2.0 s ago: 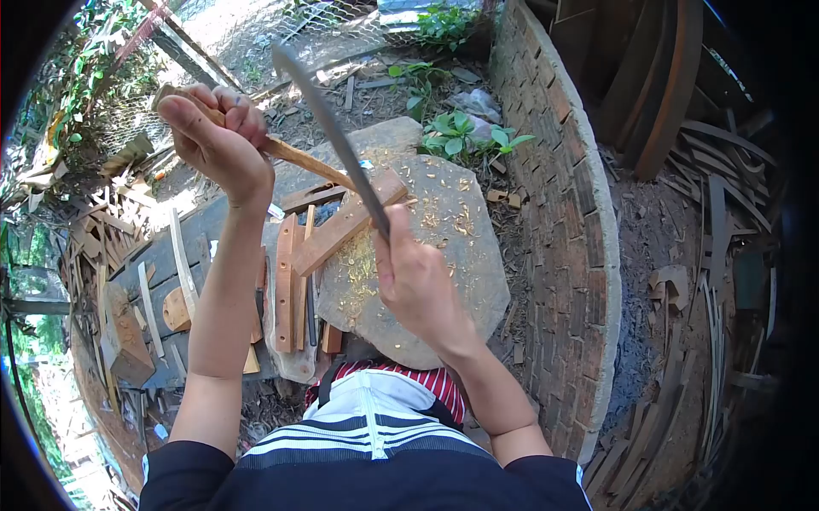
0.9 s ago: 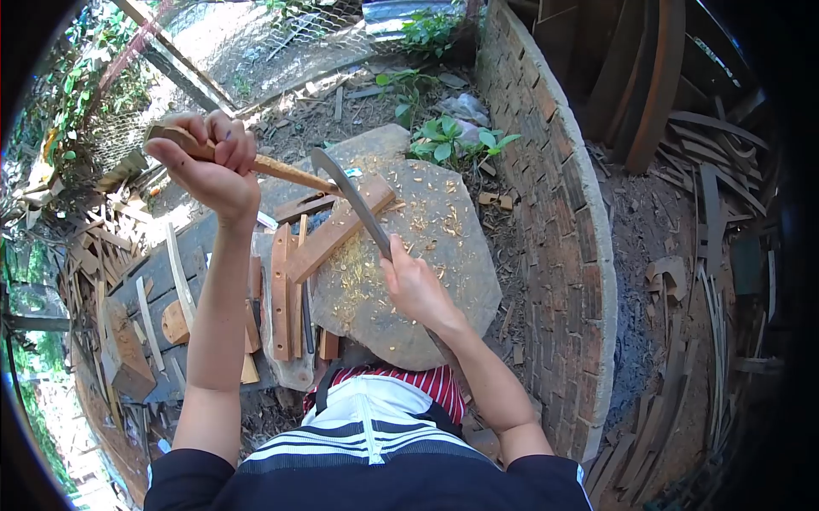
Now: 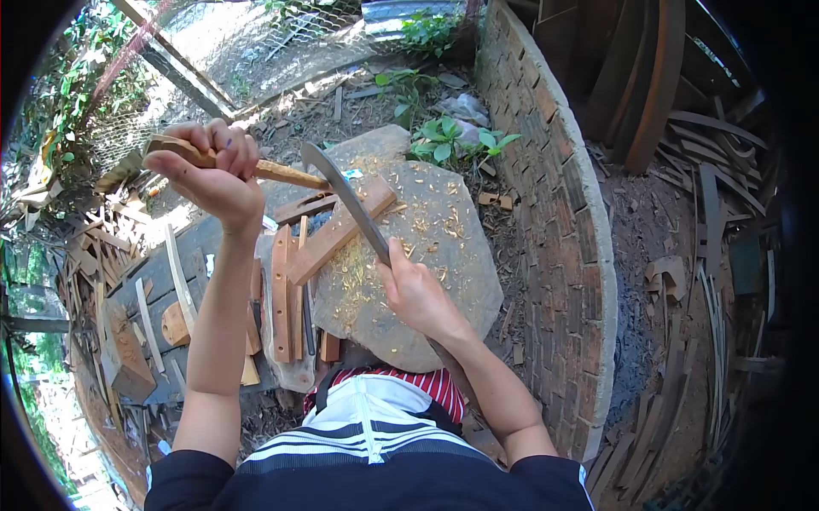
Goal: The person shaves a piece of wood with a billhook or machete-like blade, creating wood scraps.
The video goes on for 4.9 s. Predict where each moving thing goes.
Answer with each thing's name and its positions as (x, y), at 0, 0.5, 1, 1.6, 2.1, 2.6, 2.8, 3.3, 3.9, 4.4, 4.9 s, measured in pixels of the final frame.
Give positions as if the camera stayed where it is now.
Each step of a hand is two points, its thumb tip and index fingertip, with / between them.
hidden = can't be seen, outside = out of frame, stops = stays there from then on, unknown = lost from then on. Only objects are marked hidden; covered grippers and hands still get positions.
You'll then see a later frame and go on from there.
curved billhook blade: (357, 211) (364, 205) (345, 188) (330, 188) (332, 135) (348, 153) (339, 193) (333, 160) (352, 207) (367, 219) (360, 215)
tapered wooden stick: (260, 169) (262, 154) (258, 144) (242, 147) (263, 137) (264, 133) (266, 139) (257, 144) (245, 152) (255, 152) (259, 155)
left hand: (144, 161)/(207, 144) (148, 137)/(208, 129) (147, 123)/(204, 122) (136, 119)/(193, 120) (166, 93)/(223, 103) (161, 86)/(214, 101) (166, 88)/(219, 97) (158, 102)/(211, 108) (143, 119)/(197, 129) (152, 114)/(205, 127) (157, 116)/(211, 124)
right hand: (382, 264)/(387, 252) (386, 257)/(394, 236) (375, 240)/(378, 217) (363, 239)/(370, 218) (357, 227)/(362, 208) (379, 228)/(384, 206) (376, 248)/(381, 229) (361, 236)/(366, 216) (381, 257)/(384, 236) (393, 264)/(397, 249) (387, 264)/(389, 248)

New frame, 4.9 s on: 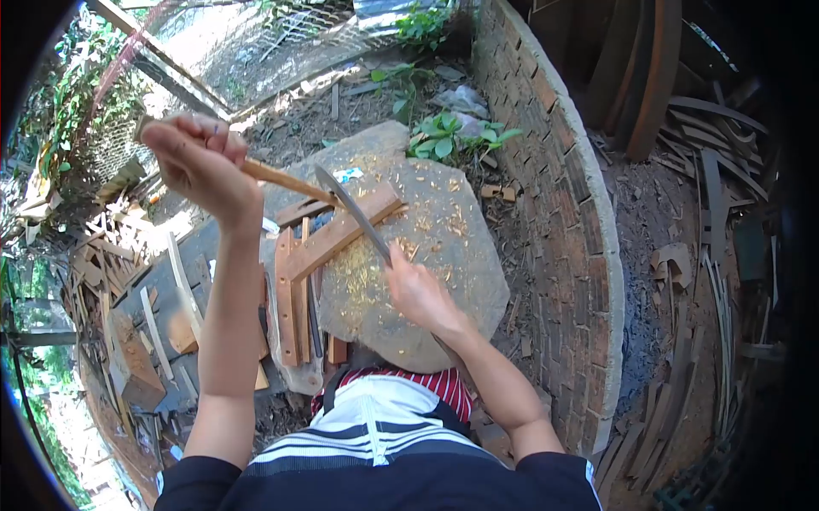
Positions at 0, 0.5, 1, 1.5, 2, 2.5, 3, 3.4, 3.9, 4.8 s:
curved billhook blade: (361, 218) (352, 213) (332, 209) (332, 204) (351, 217) (350, 207) (347, 201) (350, 214) (334, 211) (376, 198)
tapered wooden stick: (251, 167) (258, 160) (240, 170) (233, 173) (242, 173) (258, 162) (260, 159) (242, 168) (229, 182) (263, 219)
reddish rectangular wooden block: (343, 231) (343, 231) (343, 231) (343, 231) (343, 231) (343, 231) (343, 231) (343, 231) (343, 231) (310, 221)
left hand: (141, 136)/(199, 139) (171, 107)/(197, 112) (141, 150)/(179, 136) (143, 154)/(174, 139) (149, 156)/(183, 143) (164, 133)/(195, 116) (162, 123)/(196, 110) (141, 147)/(181, 134) (127, 175)/(177, 166) (219, 181)/(247, 192)
right hand: (390, 267)/(392, 251) (380, 266)/(383, 253) (366, 257)/(369, 243) (367, 261)/(370, 245) (383, 270)/(388, 250) (381, 264)/(383, 250) (377, 258)/(382, 232) (376, 262)/(379, 241) (367, 265)/(372, 243) (401, 246)/(405, 237)

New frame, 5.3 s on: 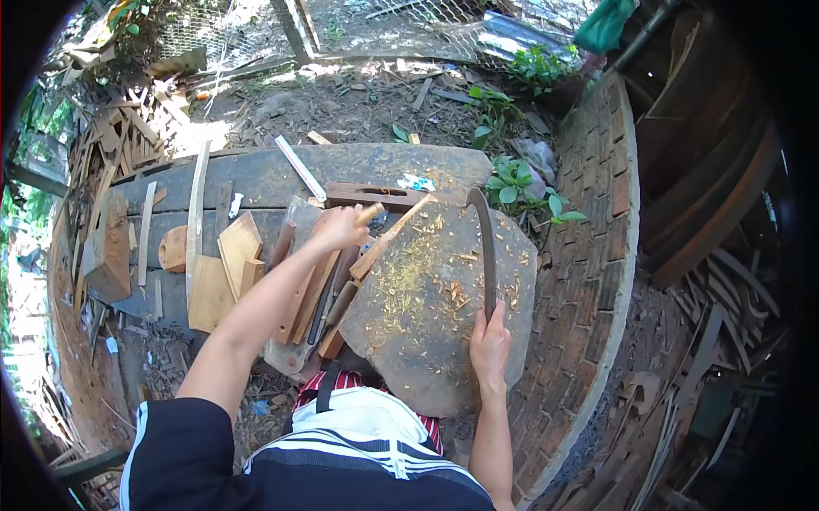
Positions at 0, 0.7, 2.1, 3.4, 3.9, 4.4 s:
curved billhook blade: (489, 262) (489, 257) (508, 267) (415, 263) (413, 264) (431, 272)
tapered wooden stick: (356, 220) (379, 230) (333, 282) (377, 292) (390, 302) (395, 307)
reddish rectangular wooden block: (388, 239) (394, 239) (412, 275) (407, 282) stops
left hand: (367, 231)/(359, 224) (399, 241)/(384, 243) (402, 299)/(402, 263) (234, 234)/(307, 202) (257, 239)/(320, 220) (258, 246)/(327, 228)
right hand: (483, 314)/(493, 301) (481, 311)/(488, 303) (492, 306)/(493, 306) (433, 336)/(441, 317) (432, 341)/(443, 320) (443, 350)/(451, 336)

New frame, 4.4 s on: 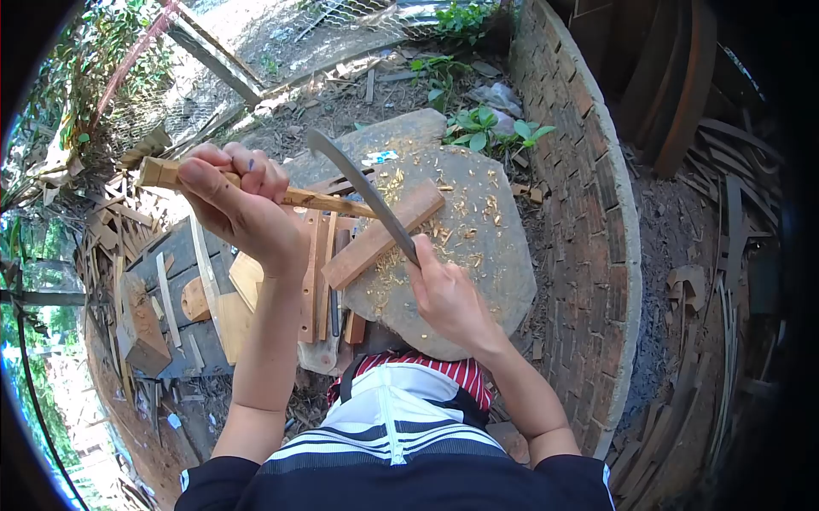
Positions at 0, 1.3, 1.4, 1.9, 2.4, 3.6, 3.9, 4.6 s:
curved billhook blade: (375, 201) (385, 211) (378, 202) (396, 207) (369, 197) (393, 215) (374, 168) (408, 218)
tapered wooden stick: (289, 197) (304, 195) (310, 196) (322, 193) (317, 196) (296, 196) (308, 193) (309, 211)
left hand: (175, 167)/(225, 159) (143, 211)/(252, 201) (147, 217)/(259, 207) (155, 195)/(263, 202) (161, 179)/(247, 209) (144, 180)/(243, 211) (158, 182)/(251, 207) (165, 187)/(256, 229)
right hand: (417, 269)/(421, 254) (422, 272)/(427, 251) (418, 277)/(421, 255) (429, 271)/(435, 255) (421, 264)/(426, 234) (431, 271)/(426, 242) (424, 253)/(427, 223) (440, 257)/(441, 237)

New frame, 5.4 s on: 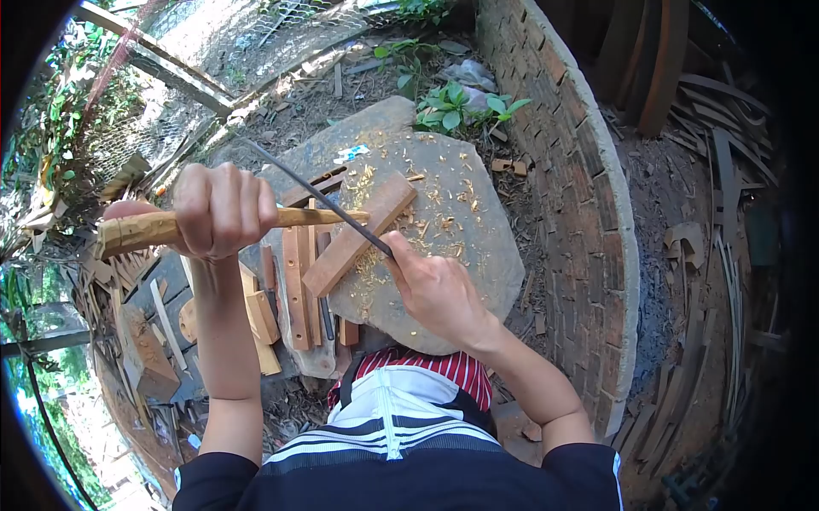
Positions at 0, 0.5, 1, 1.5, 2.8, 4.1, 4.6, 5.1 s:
curved billhook blade: (333, 206) (361, 215) (361, 213) (377, 218) (336, 195) (345, 184) (360, 221) (318, 177)
tapered wooden stick: (250, 220) (250, 220) (236, 201) (233, 213) (242, 211) (240, 202) (244, 220) (255, 214)
left hand: (114, 197)/(198, 239) (107, 184)/(186, 230) (109, 184)/(184, 227) (101, 187)/(182, 228) (117, 198)/(190, 235) (123, 194)/(190, 229) (116, 201)/(200, 243) (128, 193)/(214, 236)
right hand: (406, 273)/(391, 234) (401, 262)/(400, 246) (401, 264)/(401, 239) (405, 258)/(409, 239) (393, 263)/(395, 241) (386, 247)/(393, 235) (410, 267)/(402, 240) (391, 256)/(394, 233)

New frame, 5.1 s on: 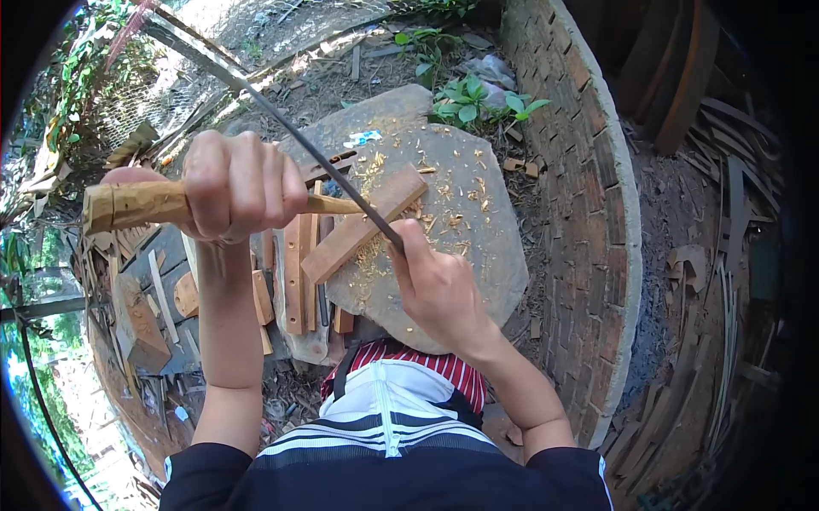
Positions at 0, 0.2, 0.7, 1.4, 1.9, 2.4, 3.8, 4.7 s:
curved billhook blade: (326, 164) (379, 206) (366, 206) (378, 164) (367, 171) (340, 192) (342, 179) (379, 207)
tapered wooden stick: (253, 203) (249, 203) (240, 217) (245, 202) (242, 209) (243, 209) (233, 212) (224, 209)
left hand: (117, 175)/(208, 223) (110, 184)/(200, 226) (109, 198)/(200, 239) (110, 208)/(190, 217) (107, 222)/(192, 231) (106, 219)/(192, 229) (104, 201)/(185, 232) (105, 220)/(171, 230)
right hand: (396, 254)/(401, 230) (415, 256)/(416, 238) (415, 259)/(411, 230) (411, 249)/(422, 224) (405, 250)/(416, 237) (392, 265)/(398, 238) (396, 255)/(395, 219) (413, 252)/(422, 237)

